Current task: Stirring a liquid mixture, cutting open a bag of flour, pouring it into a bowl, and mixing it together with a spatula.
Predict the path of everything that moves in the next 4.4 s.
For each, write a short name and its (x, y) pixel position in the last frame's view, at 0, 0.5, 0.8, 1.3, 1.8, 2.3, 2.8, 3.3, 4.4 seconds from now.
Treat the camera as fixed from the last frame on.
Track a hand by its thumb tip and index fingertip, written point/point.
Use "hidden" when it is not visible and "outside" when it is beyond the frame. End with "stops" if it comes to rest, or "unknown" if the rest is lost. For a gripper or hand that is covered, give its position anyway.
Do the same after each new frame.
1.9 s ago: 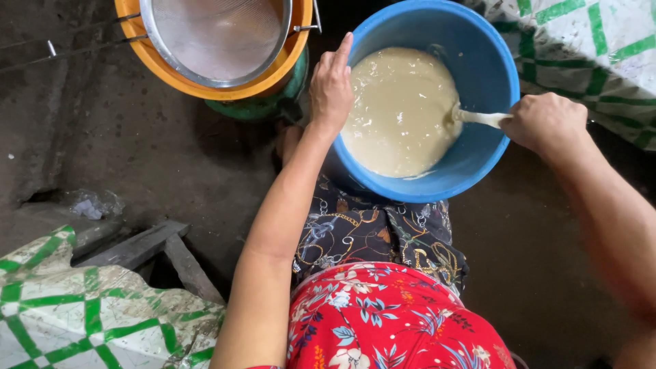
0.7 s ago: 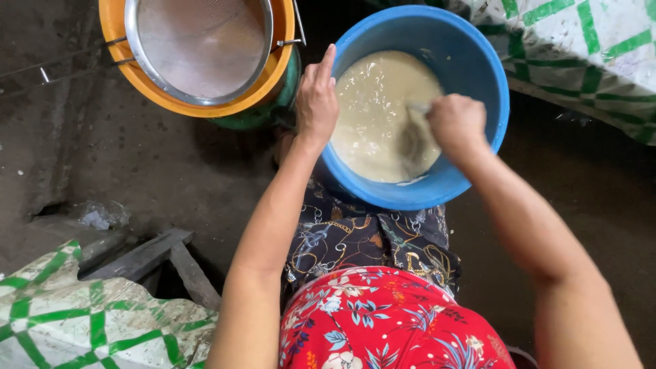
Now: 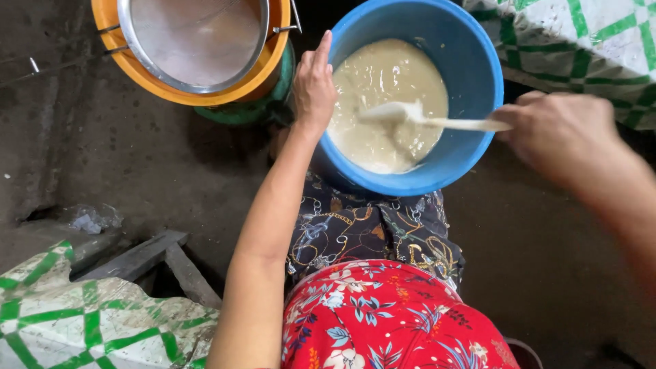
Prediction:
white plastic spatula: (436, 121) (428, 152) (425, 105) (420, 147) (384, 140) (403, 106) (444, 120) (398, 153) (443, 93)
right hand: (506, 127)/(494, 123) (467, 147)/(463, 153) (446, 109)/(451, 115) (436, 145)/(440, 152) (395, 138)/(405, 147) (422, 112)/(422, 118) (467, 117)/(471, 127) (414, 147)/(419, 160) (500, 117)/(506, 111)

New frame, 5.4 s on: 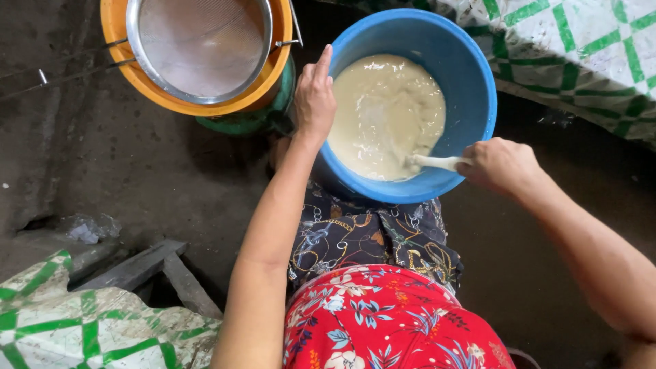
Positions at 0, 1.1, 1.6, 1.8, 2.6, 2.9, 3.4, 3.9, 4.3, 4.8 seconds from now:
white plastic spatula: (430, 162) (432, 146) (398, 164) (394, 130) (434, 164) (394, 151) (430, 118) (400, 158) (379, 131) (407, 112)
left hand: (326, 79)/(327, 47) (327, 80)/(328, 46) (325, 80)/(325, 47) (326, 80)/(325, 47) (326, 79)/(324, 45) (325, 79)/(324, 45) (319, 78)/(334, 46) (322, 81)/(342, 50) (322, 79)/(342, 50) (321, 77)/(335, 46)
right hand: (460, 162)/(473, 172) (447, 142)/(453, 155) (414, 165)/(426, 174) (430, 140)/(445, 141) (470, 166)/(492, 181) (417, 162)/(434, 161) (438, 118)/(443, 127) (413, 154)/(423, 164) (397, 135)/(389, 127) (420, 120)/(411, 113)

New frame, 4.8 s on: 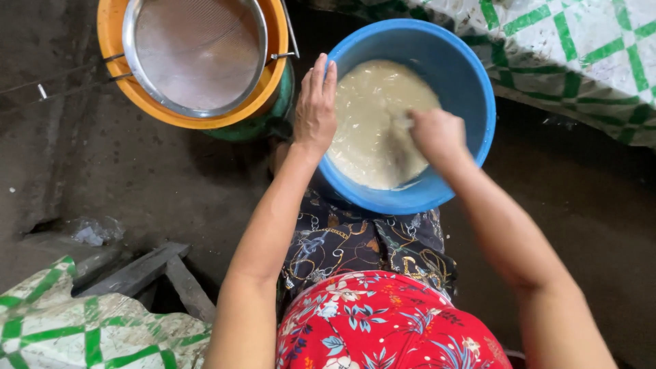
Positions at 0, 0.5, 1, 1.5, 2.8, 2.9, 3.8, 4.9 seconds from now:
white plastic spatula: (405, 122) (424, 129) (419, 157) (398, 172) (412, 171) (437, 147) (378, 145) (426, 139)
right hand: (418, 130)/(410, 123) (430, 136)/(425, 126) (424, 160)/(422, 151) (406, 174)/(401, 164) (421, 172)/(415, 162) (441, 151)/(439, 147) (392, 148)/(395, 152) (473, 182)/(478, 171)

